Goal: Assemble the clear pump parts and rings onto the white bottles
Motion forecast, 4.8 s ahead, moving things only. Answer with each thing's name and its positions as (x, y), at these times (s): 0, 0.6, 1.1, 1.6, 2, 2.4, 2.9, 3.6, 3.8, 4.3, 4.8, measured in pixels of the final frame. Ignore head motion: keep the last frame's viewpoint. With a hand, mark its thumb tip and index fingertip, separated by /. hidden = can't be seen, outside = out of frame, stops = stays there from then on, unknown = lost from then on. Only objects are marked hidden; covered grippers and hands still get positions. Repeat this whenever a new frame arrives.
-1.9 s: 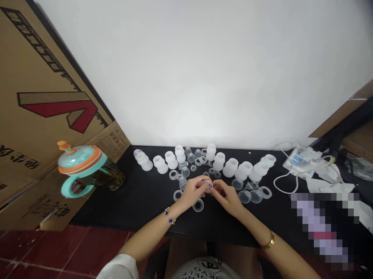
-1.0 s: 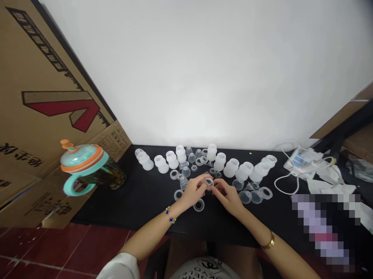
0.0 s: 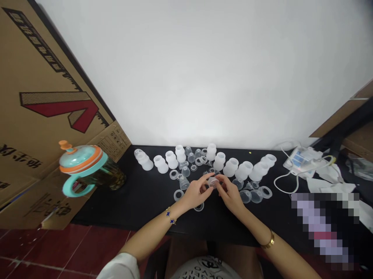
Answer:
left hand: (213, 188)/(215, 174) (215, 188)/(215, 176) (214, 187)/(215, 179) (211, 190)/(215, 182) (210, 191)/(217, 186) (211, 187)/(214, 180) (210, 184)/(214, 178) (210, 184)/(205, 164) (211, 185)/(207, 167) (211, 185)/(210, 172) (212, 189)/(215, 175)
right hand: (216, 182)/(214, 179) (216, 183)/(214, 182) (214, 185)/(213, 181) (213, 188)/(212, 184) (214, 189)/(212, 185) (214, 187)/(213, 183) stops

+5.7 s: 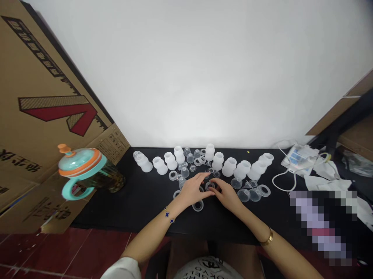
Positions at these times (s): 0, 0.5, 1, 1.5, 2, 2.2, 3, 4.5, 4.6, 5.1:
clear nipple with screw ring: (210, 187) (210, 187) (210, 187) (210, 186) (211, 186) (212, 182) (210, 182) (213, 175) stops
white plastic bottle: (160, 166) (160, 166) (160, 166) (160, 166) (160, 166) (160, 166) (160, 166) (158, 162) (157, 162) (174, 168)
left hand: (214, 194)/(212, 174) (212, 188)/(207, 179) (208, 207)/(201, 210) (209, 195)/(202, 204) (211, 195)/(204, 203) (216, 197)/(212, 188) (214, 188)/(208, 176) (162, 158)/(155, 150) (163, 157)/(155, 150) (181, 168)/(177, 166)
right hand: (211, 187)/(209, 182) (214, 183)/(221, 185) (215, 210)/(223, 210) (212, 190)/(212, 188) (215, 180)/(215, 182) (220, 175)/(219, 178) (215, 180)/(213, 179) (222, 174)/(221, 175) stops

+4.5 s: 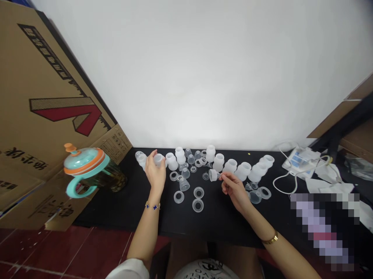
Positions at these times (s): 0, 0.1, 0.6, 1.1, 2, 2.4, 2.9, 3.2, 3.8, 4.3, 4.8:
clear nipple with screw ring: (214, 176) (214, 176) (214, 177) (213, 180) (213, 182) (216, 179) (219, 185) (221, 184) (224, 185) (222, 184) (217, 183)
white plastic bottle: (159, 163) (158, 162) (175, 169) (199, 175) (199, 176) (197, 175) (196, 175) (195, 176) (197, 181) (198, 184) (203, 196)
left hand: (163, 158)/(157, 150) (164, 157)/(157, 150) (182, 168)/(178, 167) (196, 173)/(193, 175) (202, 176)/(193, 159) (199, 174)/(195, 164) (195, 169)/(194, 163) (193, 168)/(194, 163) (196, 175)/(198, 167) (198, 180)/(202, 169) (206, 197)/(212, 183)

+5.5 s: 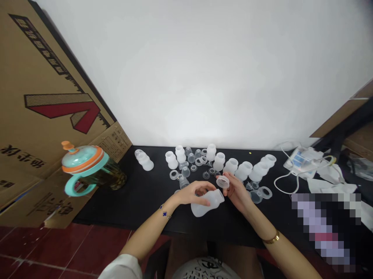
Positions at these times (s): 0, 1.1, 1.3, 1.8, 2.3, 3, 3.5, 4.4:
clear nipple with screw ring: (223, 182) (230, 182) (230, 184) (228, 184) (225, 180) (219, 183) stops
white plastic bottle: (207, 202) (205, 198) (204, 198) (206, 193) stops
left hand: (212, 207)/(217, 191) (210, 202)/(213, 187) (210, 200)/(212, 186) (211, 198)/(211, 183) (211, 193)/(211, 180) (212, 192)/(212, 181) stops
right hand: (225, 174)/(223, 176) (230, 170)/(230, 180) (230, 170)/(230, 180) (231, 170)/(230, 178) (230, 171)/(228, 176) (226, 175)/(226, 177) stops

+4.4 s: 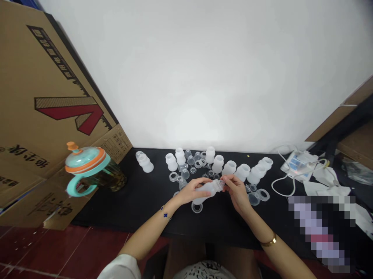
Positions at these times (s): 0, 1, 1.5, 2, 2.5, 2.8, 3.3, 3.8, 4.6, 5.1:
right hand: (224, 176)/(224, 181) (223, 176)/(225, 184) (222, 176)/(226, 185) (223, 176)/(226, 185) (222, 177)/(227, 186) (222, 177)/(228, 186) (222, 177)/(228, 187) (222, 176)/(228, 186) (223, 176)/(231, 187) (222, 176)/(227, 186)

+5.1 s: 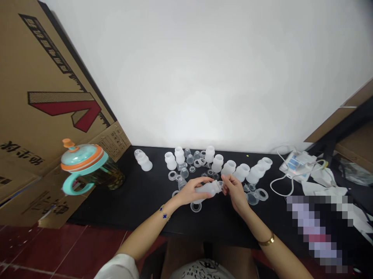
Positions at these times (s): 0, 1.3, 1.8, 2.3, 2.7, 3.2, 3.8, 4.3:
right hand: (222, 175)/(227, 185) (223, 175)/(219, 175) stops

